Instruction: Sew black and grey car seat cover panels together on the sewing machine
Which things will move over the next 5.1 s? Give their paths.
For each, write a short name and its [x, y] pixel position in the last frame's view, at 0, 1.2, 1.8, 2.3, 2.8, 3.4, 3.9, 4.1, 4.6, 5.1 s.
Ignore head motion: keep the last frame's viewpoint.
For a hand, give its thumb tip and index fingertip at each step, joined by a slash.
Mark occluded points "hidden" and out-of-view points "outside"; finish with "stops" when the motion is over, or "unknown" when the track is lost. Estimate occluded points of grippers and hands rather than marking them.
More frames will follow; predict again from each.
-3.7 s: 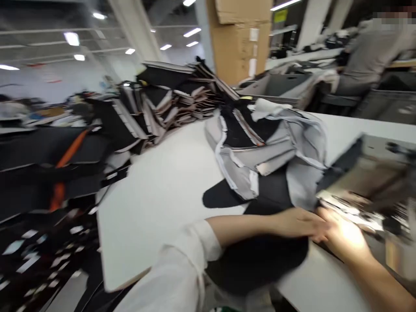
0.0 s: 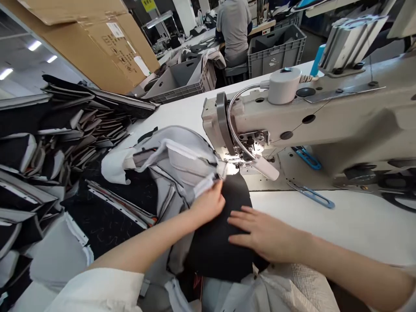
black and grey car seat cover: [156, 208] [167, 188] [164, 186] [163, 185] [161, 189] [152, 198] [145, 211] [152, 213] [150, 214] [150, 207]
left hand: [217, 193]/[220, 179] [222, 176]/[233, 174] [225, 177]/[233, 174] [235, 176]/[234, 179] [238, 177]/[237, 180] [201, 190]/[209, 177] [195, 203]/[204, 201] [210, 215]/[219, 209] [221, 225]/[232, 218] [218, 223]/[230, 204]
right hand: [246, 248]/[228, 243] [238, 212]/[222, 205] [223, 218]/[211, 213] [225, 219]/[209, 212] [214, 206]/[205, 204] [214, 222]/[203, 215] [220, 235]/[207, 227] [229, 238]/[226, 233] [203, 185]/[200, 183] [229, 190]/[230, 194]

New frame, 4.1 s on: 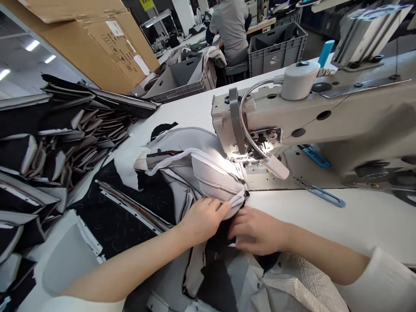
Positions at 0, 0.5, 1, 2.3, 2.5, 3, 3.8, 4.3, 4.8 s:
black and grey car seat cover: [159, 212] [157, 214] [157, 207] [163, 204] [169, 199] [172, 195] [170, 197] [169, 200] [170, 196]
left hand: [218, 214]/[226, 208] [229, 224]/[239, 218] [225, 222]/[236, 203] [227, 201]/[239, 183] [230, 191]/[240, 175] [238, 179]/[243, 179] [245, 199]/[242, 175] [230, 213]/[234, 180] [219, 192]/[235, 181]
right hand: [238, 237]/[235, 233] [209, 184]/[206, 182] [237, 188]/[238, 193] [236, 236]/[226, 221] [242, 224]/[232, 211] [239, 219]/[234, 211] [231, 286]/[212, 247] [212, 263]/[190, 268] [239, 208]/[232, 202]

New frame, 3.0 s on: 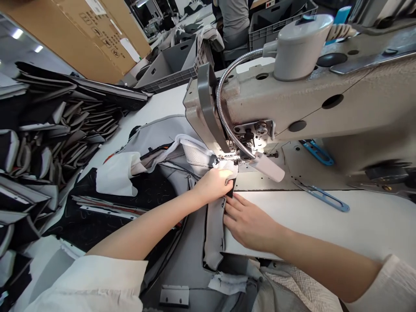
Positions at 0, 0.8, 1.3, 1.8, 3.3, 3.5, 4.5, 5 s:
black and grey car seat cover: [153, 199] [146, 204] [143, 209] [151, 201] [165, 183] [163, 185] [163, 184] [160, 184]
left hand: [229, 179]/[235, 178] [236, 202]/[233, 175] [219, 216]/[224, 180] [208, 194]/[226, 181] [220, 184]/[232, 179] [222, 182]/[232, 178] [223, 176]/[231, 172] [223, 176]/[231, 174]
right hand: [228, 224]/[224, 214] [212, 307]/[195, 259] [181, 295]/[157, 296] [228, 213]/[221, 205] [218, 207]/[217, 197] [219, 205]/[217, 197] unknown

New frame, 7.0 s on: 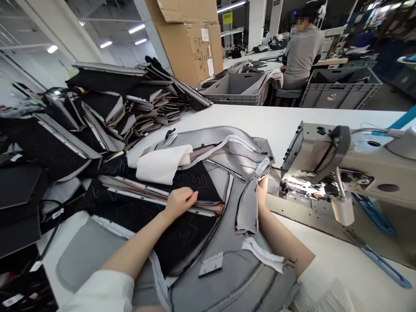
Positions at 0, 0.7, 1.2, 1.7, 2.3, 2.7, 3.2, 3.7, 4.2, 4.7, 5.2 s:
black and grey car seat cover: [185, 221] [184, 156] [221, 196] [215, 196] [219, 181] [215, 177] [215, 198] [208, 197] [213, 199] [208, 177] [218, 178]
left hand: [196, 192]/[188, 202] [241, 131]/[228, 129] [226, 194]/[236, 182] [213, 219]/[227, 208] [239, 182]/[231, 154] [215, 173]/[211, 166] [201, 179]/[200, 183] [198, 175]/[189, 181] [208, 188]/[219, 170] [212, 155]/[216, 156] [251, 193]/[256, 190]

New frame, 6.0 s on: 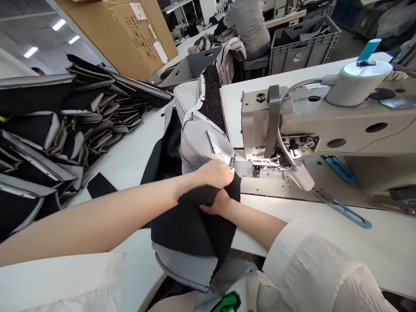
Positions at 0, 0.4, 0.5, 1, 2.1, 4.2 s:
black and grey car seat cover: [192, 173] [193, 166] [192, 171] [182, 174] [163, 186] [198, 173]
left hand: [229, 173]/[228, 175] [230, 181]/[235, 185] [225, 188]/[232, 189] [187, 180]/[192, 181] [190, 225]/[191, 226] [222, 175]/[220, 183]
right hand: [197, 204]/[195, 194] [185, 222]/[174, 212] [199, 219]/[195, 209] [221, 191]/[219, 179] [210, 165]/[207, 164] [248, 208]/[233, 213]

